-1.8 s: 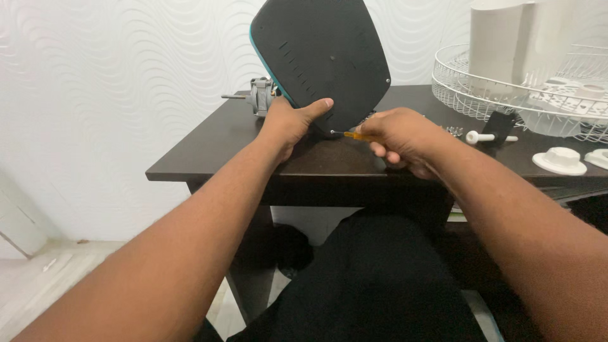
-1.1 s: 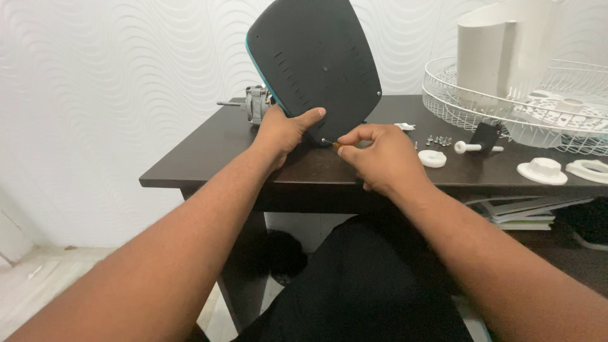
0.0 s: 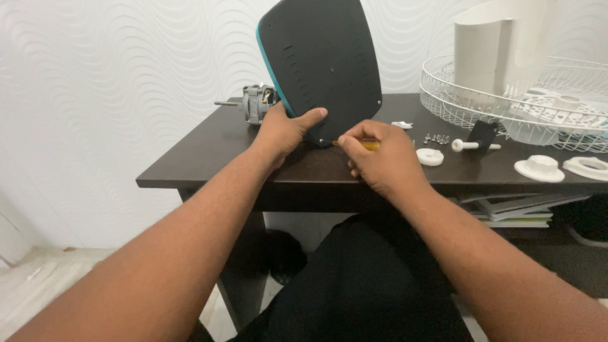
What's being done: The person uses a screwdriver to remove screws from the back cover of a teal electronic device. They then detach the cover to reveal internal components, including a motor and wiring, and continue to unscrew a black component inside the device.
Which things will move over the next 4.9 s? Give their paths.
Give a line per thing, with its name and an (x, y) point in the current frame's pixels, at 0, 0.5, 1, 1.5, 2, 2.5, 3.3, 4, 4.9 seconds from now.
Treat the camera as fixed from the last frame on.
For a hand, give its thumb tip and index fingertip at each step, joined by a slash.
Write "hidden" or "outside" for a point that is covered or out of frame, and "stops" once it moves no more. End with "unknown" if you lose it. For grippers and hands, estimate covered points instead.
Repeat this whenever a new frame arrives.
yellow-handled screwdriver: (359, 144) (358, 146) (355, 144) (357, 142) (347, 139) (360, 138) (360, 140) (358, 146) (352, 146)
right hand: (341, 140)/(342, 150) (342, 136)/(346, 148) (343, 131)/(348, 149) (344, 133)/(350, 148) (345, 126)/(348, 146) (341, 136)/(342, 135) (341, 134)/(345, 149) (339, 140)/(341, 150) (343, 155)/(343, 140)

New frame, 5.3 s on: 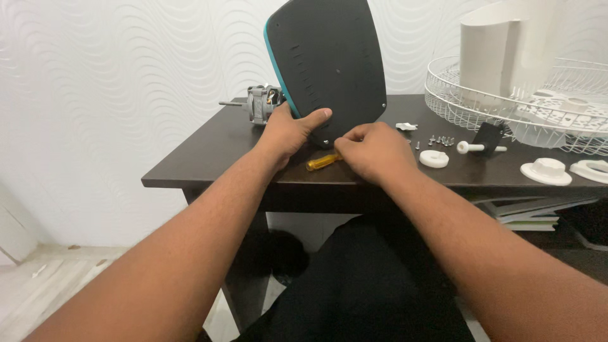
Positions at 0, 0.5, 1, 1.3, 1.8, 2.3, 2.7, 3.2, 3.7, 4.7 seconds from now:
right hand: (342, 147)/(347, 148) (319, 144)/(339, 153) (329, 148)/(337, 149) (330, 138)/(341, 147) (330, 148)/(338, 148) (331, 144)/(342, 147) (347, 128)/(357, 134) (360, 116)/(357, 115) (346, 122)/(348, 117) (430, 141)/(425, 135)

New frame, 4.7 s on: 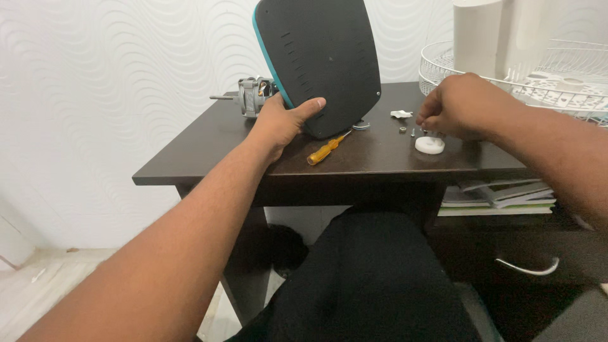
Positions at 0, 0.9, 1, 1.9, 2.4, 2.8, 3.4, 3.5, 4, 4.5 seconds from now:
black and teal fan base: (317, 59) (316, 56) (321, 58) (305, 62) stops
yellow-handled screwdriver: (332, 145) (331, 145) (333, 147) (382, 110) (391, 111) stops
left hand: (321, 101)/(309, 101) (317, 96)/(312, 96) (319, 97)/(310, 98) (302, 86)/(291, 80) (301, 87)/(288, 86) (302, 86)/(289, 80) (301, 88)/(287, 83) (301, 87)/(281, 84) (310, 89)/(288, 82) (312, 91)/(285, 86)
right hand: (428, 128)/(422, 122) (323, 153)/(331, 144) (309, 152)/(328, 154) (380, 112)/(381, 117) (393, 112)/(393, 117) (390, 112)/(393, 114) (391, 110)/(394, 116) (391, 109)/(395, 116) (390, 109)/(395, 120) (389, 109)/(391, 125)

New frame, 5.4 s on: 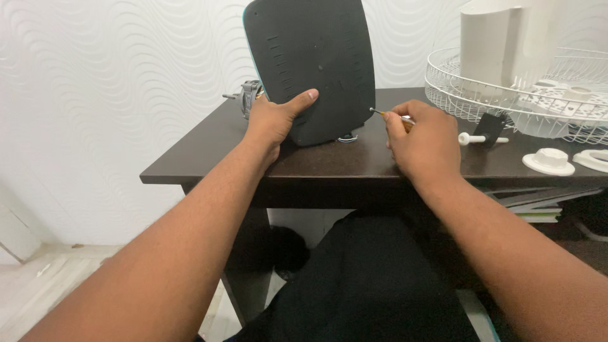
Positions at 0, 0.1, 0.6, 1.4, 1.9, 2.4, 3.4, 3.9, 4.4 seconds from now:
left hand: (315, 94)/(299, 87) (314, 93)/(291, 88) (314, 94)/(293, 91) (314, 96)/(287, 95) (316, 94)/(289, 87) (316, 93)/(295, 86) (316, 95)/(288, 93) (316, 94)/(294, 89) (315, 94)/(292, 85)

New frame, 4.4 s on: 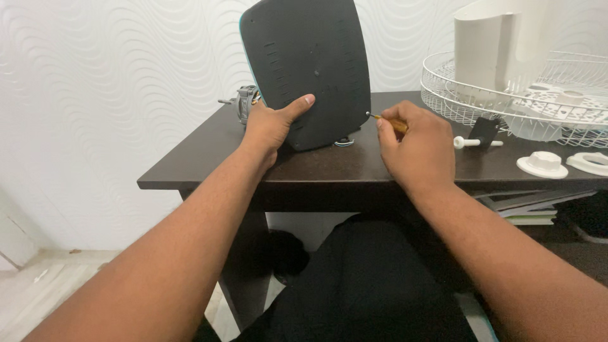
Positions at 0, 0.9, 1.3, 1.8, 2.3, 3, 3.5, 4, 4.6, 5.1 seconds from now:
yellow-handled screwdriver: (392, 123) (392, 123) (390, 124) (390, 124) (390, 124) (395, 126) (389, 121) (380, 131) (353, 146) (353, 146)
right hand: (379, 117)/(386, 117) (381, 116)/(387, 119) (383, 126)/(379, 122) (380, 120)/(383, 116) (382, 128)/(383, 116) (381, 118)/(392, 117) (382, 124)/(384, 115) (364, 134)/(376, 133) (369, 116)/(380, 112) (365, 114)/(367, 112)

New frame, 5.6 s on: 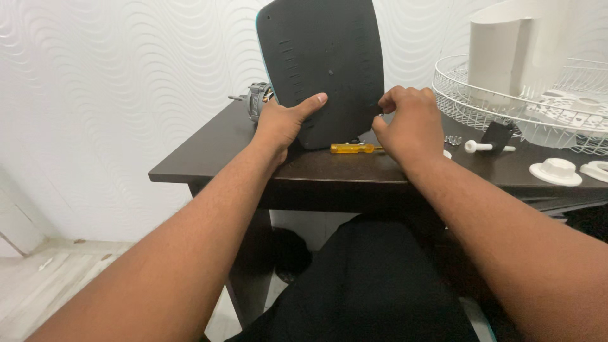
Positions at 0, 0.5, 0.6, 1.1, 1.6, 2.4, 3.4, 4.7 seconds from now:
yellow-handled screwdriver: (364, 148) (364, 148) (364, 148) (364, 148) (364, 148) (364, 148) (364, 148) (344, 153)
right hand: (380, 118)/(384, 109) (379, 118)/(386, 108) (378, 118)/(387, 110) (380, 116)/(390, 111) (385, 118)/(387, 114) (388, 102)/(391, 102) (446, 147)/(445, 140) (345, 154)/(359, 151)

